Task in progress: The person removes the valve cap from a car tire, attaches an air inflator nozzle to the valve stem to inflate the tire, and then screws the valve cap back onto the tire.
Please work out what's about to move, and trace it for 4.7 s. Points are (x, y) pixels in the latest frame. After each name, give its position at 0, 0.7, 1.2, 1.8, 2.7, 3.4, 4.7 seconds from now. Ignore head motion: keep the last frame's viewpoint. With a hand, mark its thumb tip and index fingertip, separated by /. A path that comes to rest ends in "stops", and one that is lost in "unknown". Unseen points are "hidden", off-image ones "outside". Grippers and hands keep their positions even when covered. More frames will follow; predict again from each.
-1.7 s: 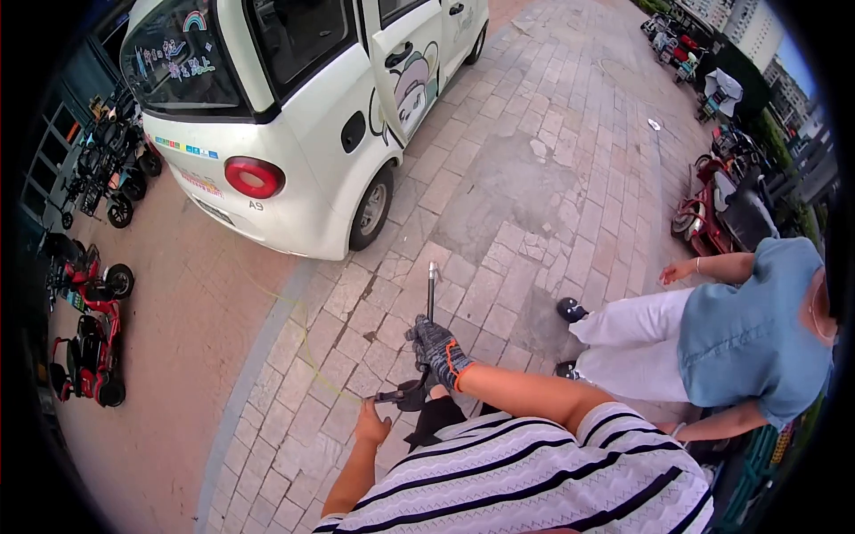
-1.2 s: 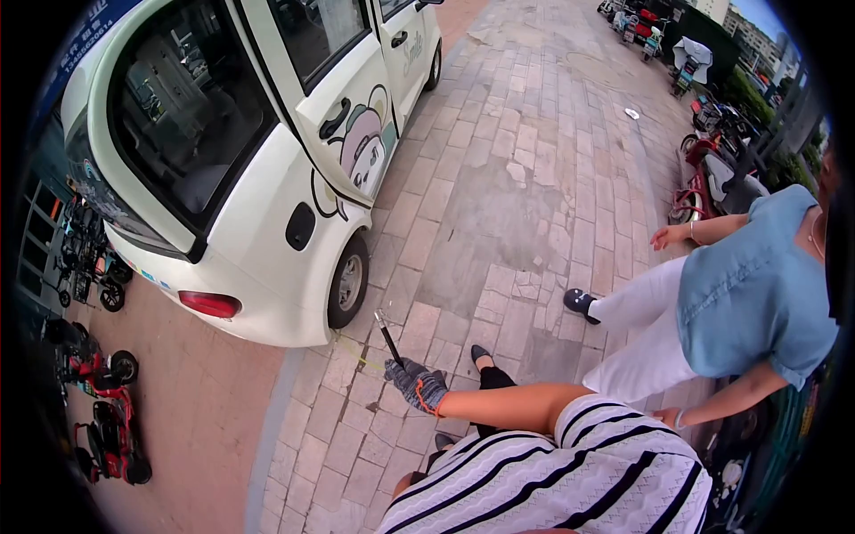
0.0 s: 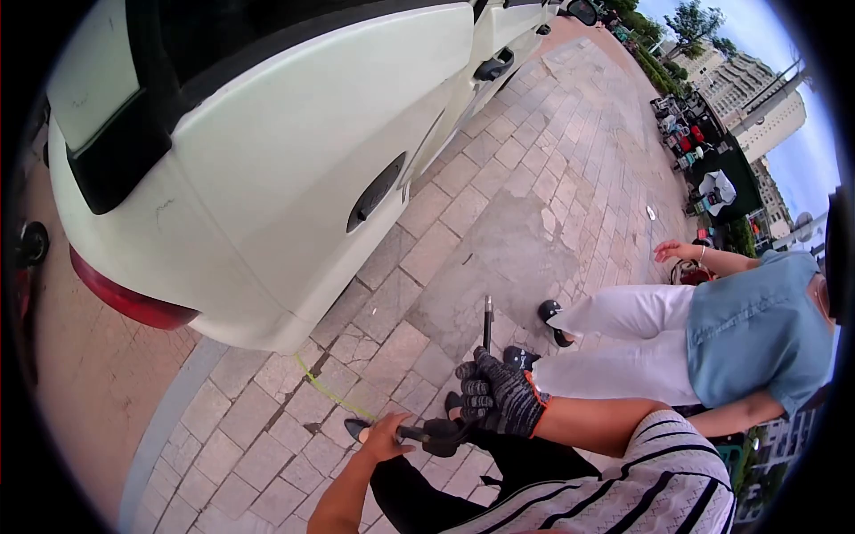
digital tire inflator with hose: (444, 435) (394, 380) (406, 362) (414, 356) (411, 353) (397, 363) (404, 357)
left hand: (409, 444)/(406, 412) (379, 415)/(376, 423) (395, 391)/(391, 399) (351, 320)/(356, 317) (351, 334)/(357, 329) stops
right hand: (479, 349)/(468, 373) (385, 302)/(387, 307) (379, 305)/(382, 305) (363, 335)/(364, 334) (321, 309)/(318, 307) (334, 296)/(334, 295) (324, 295)/(323, 299)

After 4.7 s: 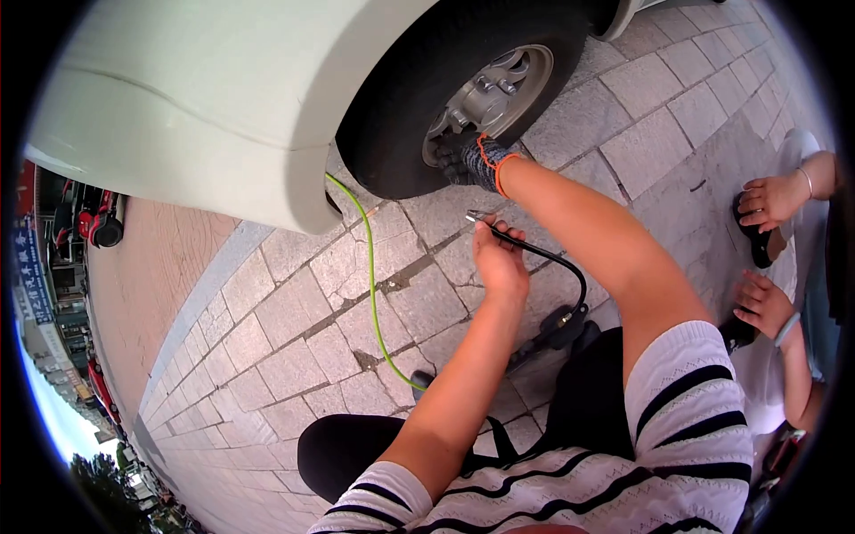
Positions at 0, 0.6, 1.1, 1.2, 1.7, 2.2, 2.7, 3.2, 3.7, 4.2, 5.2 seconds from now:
digital tire inflator with hose: (561, 326) (574, 324) (577, 323) (579, 324) (581, 320) (577, 320) (570, 319) (566, 313) (554, 317) (514, 295) (417, 361)
left hand: (480, 225)/(497, 220) (481, 221)/(496, 217) (483, 220)/(500, 215) (485, 221)/(502, 215) (485, 216)/(502, 210) (488, 213)/(507, 205) (485, 209)/(504, 201) (481, 202)/(495, 198) (551, 274)/(528, 262) (502, 324)/(493, 283) (405, 377)/(423, 346)
right hand: (438, 140)/(435, 149) (448, 139)/(447, 149) (447, 133)/(442, 149) (453, 134)/(446, 146) (444, 135)/(444, 151) (450, 140)/(441, 151) (483, 169)/(483, 166) (555, 183)/(558, 174) (532, 153)/(523, 169) (602, 96)/(583, 98) (526, 217)/(512, 226)

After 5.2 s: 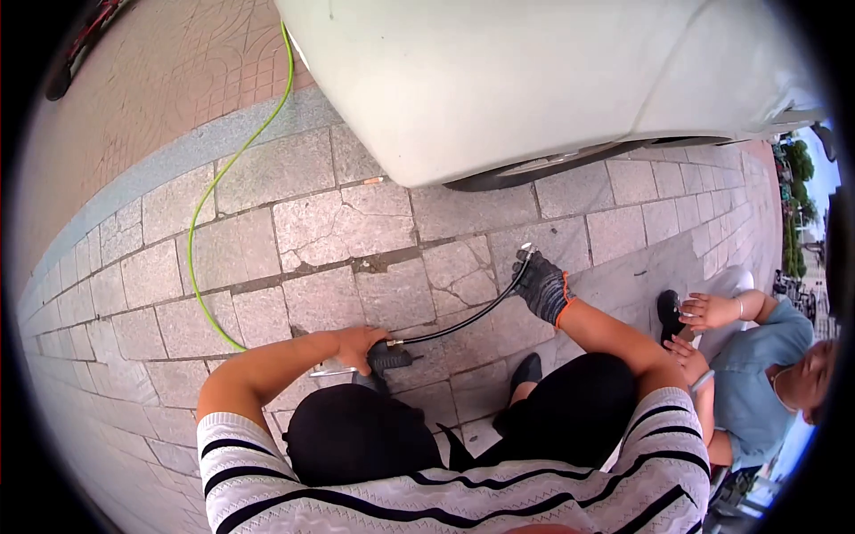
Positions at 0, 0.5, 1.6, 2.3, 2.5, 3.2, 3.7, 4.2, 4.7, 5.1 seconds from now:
digital tire inflator with hose: (387, 356) (391, 356) (472, 308) (467, 300) (474, 293) (469, 289) (514, 289) (504, 301) (472, 313) (471, 299)
left hand: (366, 372)/(391, 341) (423, 326)/(437, 301) (522, 203)/(524, 208) (529, 180)/(525, 180) (527, 179)/(529, 180) (521, 173)/(532, 176) stops
right hand: (537, 251)/(520, 254) (541, 239)/(524, 243) (532, 187)/(522, 194) (531, 150)/(522, 166) (527, 150)/(523, 169) (525, 151)/(531, 176) (530, 149)/(534, 173) (524, 154)/(525, 175) (465, 381)/(450, 376) (390, 321)/(383, 323)

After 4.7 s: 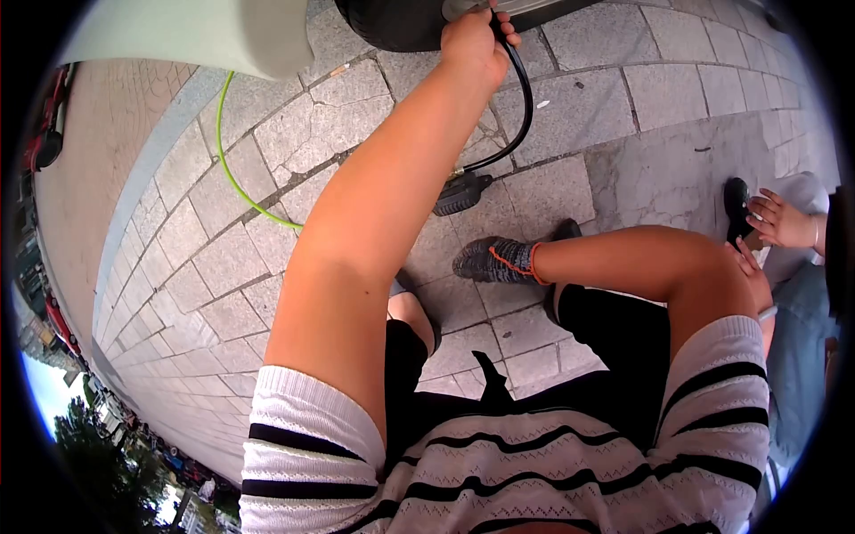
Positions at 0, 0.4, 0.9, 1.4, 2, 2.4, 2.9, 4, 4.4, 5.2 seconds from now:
digital tire inflator with hose: (458, 195) (446, 179) (534, 170) (534, 188) (554, 186) (573, 158) (558, 184) (535, 191) (531, 190) (528, 186)
right hand: (471, 277)/(454, 270) (381, 214)/(379, 216) (481, 186)/(472, 182) (472, 203)/(459, 201) (474, 209)/(491, 207) (551, 225)/(570, 209) (531, 238)/(538, 234) (507, 247)/(518, 239) (502, 241)/(515, 240) (512, 232)/(519, 236)

